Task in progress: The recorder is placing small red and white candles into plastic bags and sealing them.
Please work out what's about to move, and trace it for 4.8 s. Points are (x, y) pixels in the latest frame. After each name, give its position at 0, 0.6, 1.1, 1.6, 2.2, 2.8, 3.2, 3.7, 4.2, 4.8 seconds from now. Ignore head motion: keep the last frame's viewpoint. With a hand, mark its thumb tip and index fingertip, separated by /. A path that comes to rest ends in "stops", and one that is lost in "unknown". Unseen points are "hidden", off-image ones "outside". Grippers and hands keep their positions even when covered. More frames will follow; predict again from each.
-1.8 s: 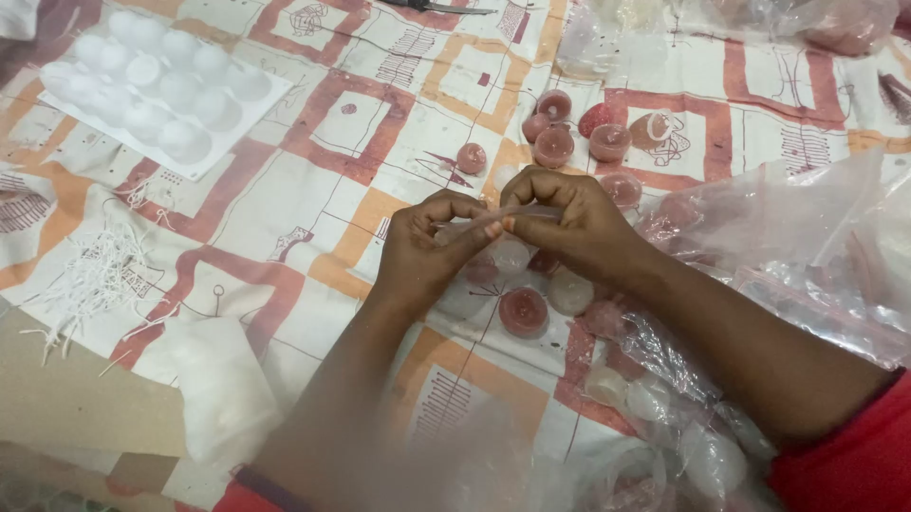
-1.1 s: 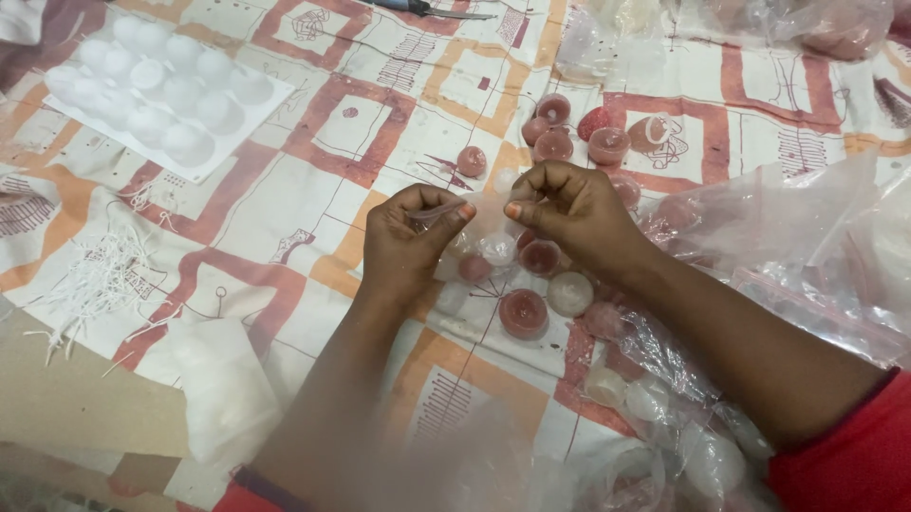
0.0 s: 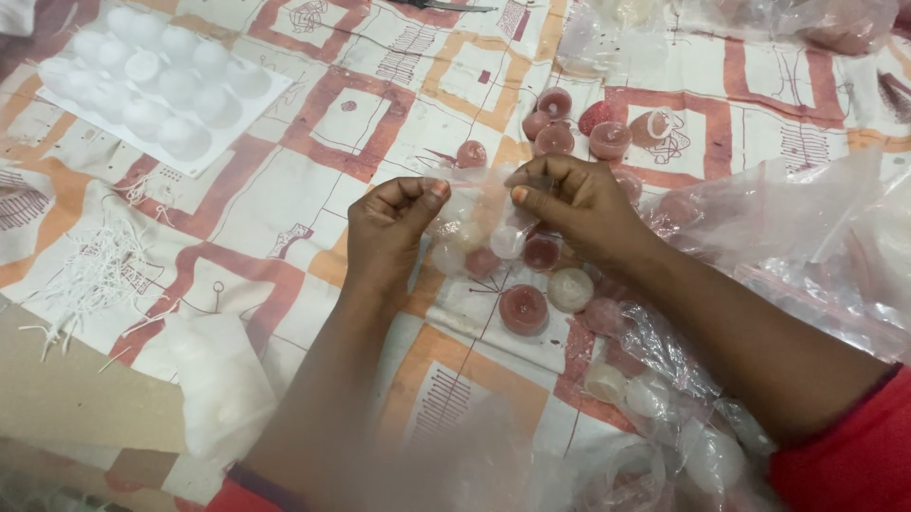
clear bag of red and white candles: (478, 228) (476, 233) (576, 290) (727, 378) hidden hidden hidden hidden hidden hidden
clear plastic zip bag: (487, 448) (487, 448) (487, 448) (487, 448) (463, 333) (476, 253) (476, 265) (483, 287) (415, 250) (419, 269)
large red round candle: (524, 309) (524, 309) (524, 309) (524, 309) (524, 309) (524, 309) (524, 309) (524, 309) (524, 309) (475, 289)
left hand: (443, 188)/(443, 191) (448, 197)/(454, 191) (426, 197)/(446, 191) (445, 209)/(460, 213) (392, 193)/(422, 192) (440, 267)/(443, 202) (444, 242)/(401, 166) (468, 263)/(459, 233) (355, 214)/(375, 201) (397, 232)/(382, 220)
right hand: (520, 194)/(517, 195) (501, 207)/(505, 204) unknown

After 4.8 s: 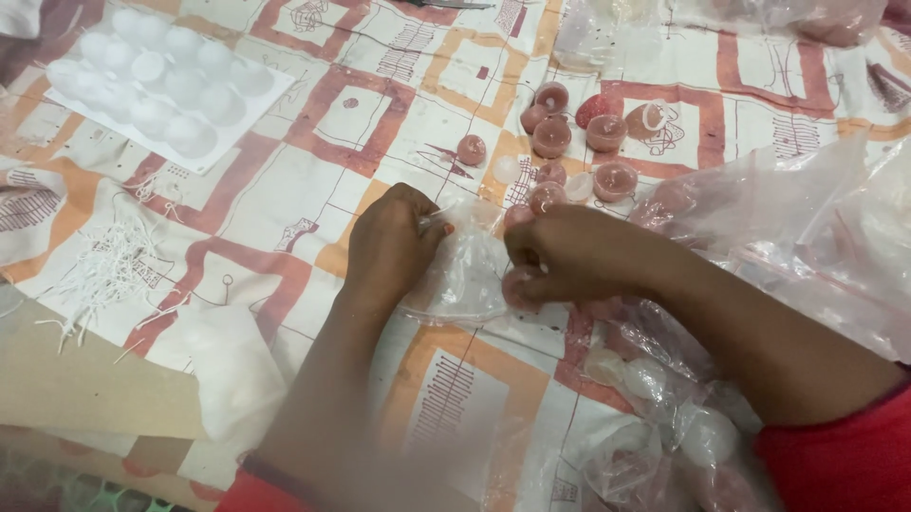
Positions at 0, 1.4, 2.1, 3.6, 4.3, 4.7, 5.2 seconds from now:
clear plastic zip bag: (461, 267) (481, 268) (453, 259) (487, 283) (472, 286) (497, 254) (474, 238)
large red round candle: (522, 289) (472, 208) (440, 257) (482, 293) (475, 295) (501, 283) (494, 262)
dark red round candle: hidden hidden (541, 244) (501, 211) (476, 256) (461, 282) (462, 277)
left hand: (447, 230)/(432, 217) (430, 198)/(436, 177) (426, 192)/(410, 163) (509, 258)/(477, 238) (487, 231)/(452, 220) (482, 231)/(451, 218) (460, 210)/(441, 204)
right hand: (518, 291)/(533, 273) (509, 233)/(500, 213) (531, 232)/(537, 211) (505, 212)/(503, 211) (492, 267)/(463, 248) (526, 169)/(526, 179) (540, 230)/(515, 195)

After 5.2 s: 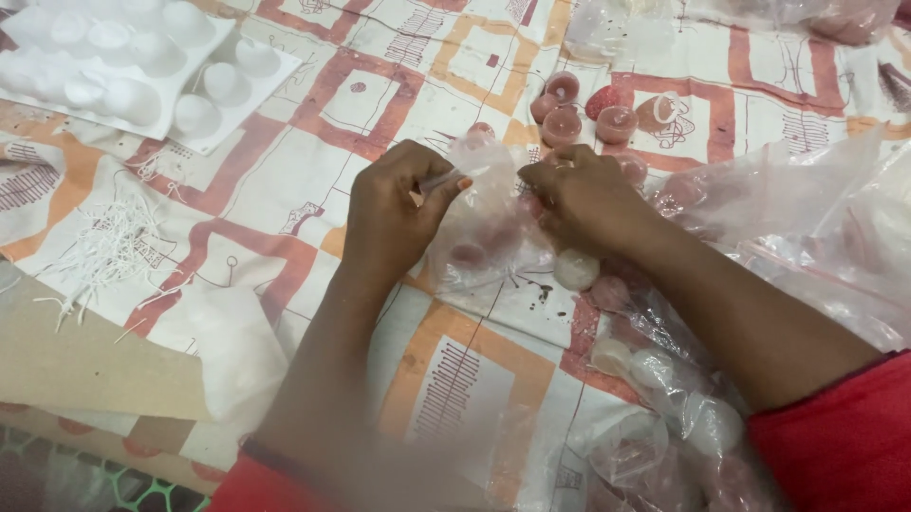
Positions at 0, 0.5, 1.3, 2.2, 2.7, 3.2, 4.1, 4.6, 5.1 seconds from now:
clear plastic zip bag: (481, 216) (489, 208) (498, 200) (516, 168) (480, 134) (481, 128) (504, 142) (528, 116) (531, 121)
large red round candle: (501, 242) hidden hidden (518, 280) stops
dark red round candle: (467, 256) hidden hidden (480, 269) stops
small red round candle: (532, 199) (564, 116) hidden hidden (508, 250) stops
left hand: (468, 186)/(449, 180) (492, 195)/(483, 174) (505, 192)/(492, 146) (487, 190)/(484, 195) (457, 158)/(458, 171) (481, 180)/(459, 166) (476, 197)/(461, 164) (497, 198)/(480, 152) (501, 199)/(469, 149)
right hand: (547, 214)/(524, 177) (555, 153)/(549, 120) (515, 187)/(526, 193) (541, 161)/(572, 100) (526, 198)/(545, 141) (548, 168)/(549, 168) (539, 185)/(536, 163) (526, 194)/(526, 186) (525, 198)/(522, 193)

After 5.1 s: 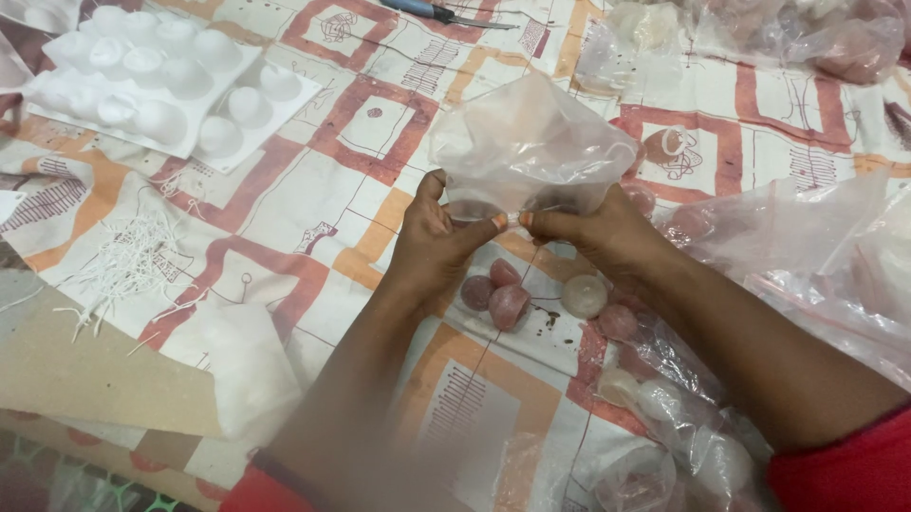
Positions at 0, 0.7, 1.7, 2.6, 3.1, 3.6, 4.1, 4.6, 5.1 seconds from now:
clear plastic zip bag: (530, 146) (542, 145) (540, 143) (492, 175) (493, 173) (498, 190) (471, 211) (470, 234) (479, 250)
left hand: (501, 222)/(470, 173) (490, 210)/(463, 178) (489, 212)/(459, 169) (499, 211)/(480, 170) (513, 211)/(489, 155) (514, 335)/(501, 262) outside/(501, 416) (484, 370)/(487, 262) (469, 362)/(476, 260)
right hand: (524, 221)/(522, 216) (541, 207)/(538, 200) (538, 209)/(537, 198) (529, 211)/(523, 207) (528, 214)/(523, 207) (529, 206)/(520, 196) (529, 207)/(521, 206) (527, 209)/(526, 211) (528, 217)/(529, 216)

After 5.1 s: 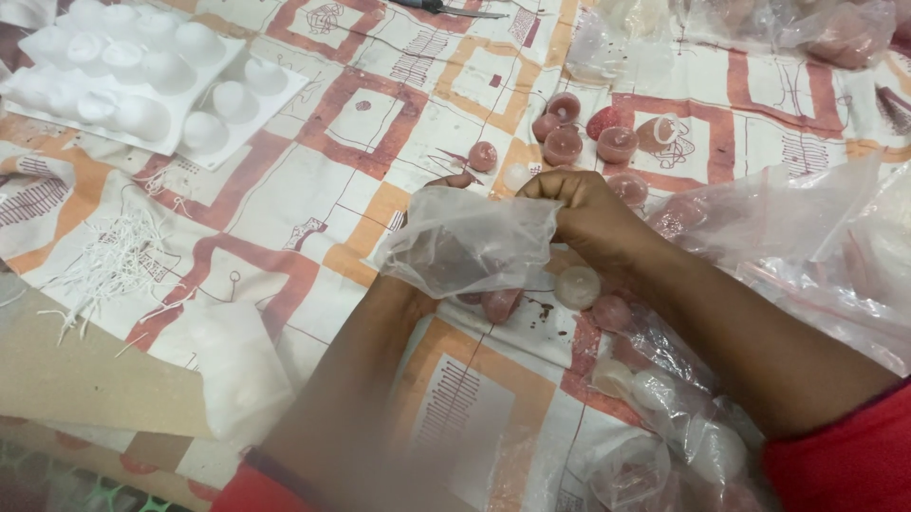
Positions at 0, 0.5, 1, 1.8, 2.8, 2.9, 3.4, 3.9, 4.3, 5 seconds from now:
clear plastic zip bag: (470, 242) (477, 250) (468, 244) (445, 241) (465, 243) (478, 240) (484, 216) (476, 222) (488, 208) (478, 206)
left hand: (461, 343)/(468, 246) (492, 398)/(475, 247) (485, 389)/(470, 242) (479, 379)/(472, 252) (499, 409)/(490, 258) (498, 413)/(483, 252) (455, 339)/(454, 258) (468, 250)/(470, 229) (473, 224)/(456, 198) (463, 224)/(443, 196)
right hand: (516, 214)/(517, 213) (520, 241)/(513, 230) (532, 230)/(521, 220) (528, 223)/(527, 216) (528, 234)/(517, 227) (523, 233)/(518, 229) (514, 235)/(519, 234) (514, 239)/(512, 236) (513, 222)/(509, 228) (525, 231)/(523, 222)

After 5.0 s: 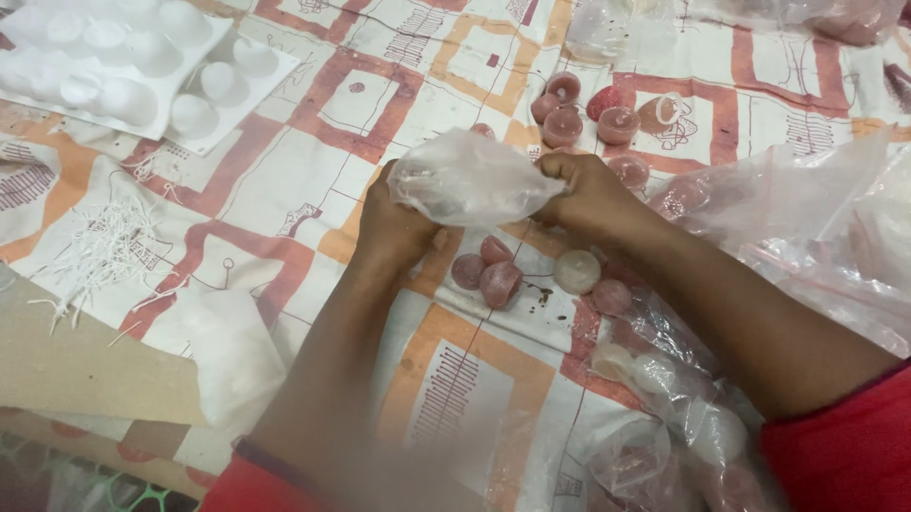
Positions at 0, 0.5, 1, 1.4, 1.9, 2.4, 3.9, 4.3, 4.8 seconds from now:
clear plastic zip bag: (474, 179) (464, 185) (465, 255) (472, 268) (476, 229) (442, 202) (435, 205) (465, 227) (482, 221)
large red round candle: (500, 284) (500, 284) (500, 284) (500, 284) (500, 284) (488, 297) (435, 220) hidden hidden
dark red round candle: (468, 270) (468, 270) (468, 270) (468, 270) (468, 270) (468, 270) hidden (538, 132) hidden
small red round candle: (495, 252) (489, 231) (482, 208) (476, 188) hidden hidden hidden hidden hidden
left hand: (458, 200)/(438, 170) (413, 170)/(420, 141) (442, 209)/(456, 205) (465, 223)/(476, 215) (446, 207)/(457, 202) (395, 179)/(409, 147) (395, 182)/(418, 165) (444, 208)/(470, 212) (449, 205)/(481, 200)
right hand: (524, 204)/(522, 195) (497, 202)/(488, 217) (491, 265)/(490, 250) (494, 194)/(479, 174) (502, 177)/(505, 176) (493, 313)/(489, 278) (477, 299)/(449, 285) (521, 165)/(542, 129) (523, 157)/(527, 160)

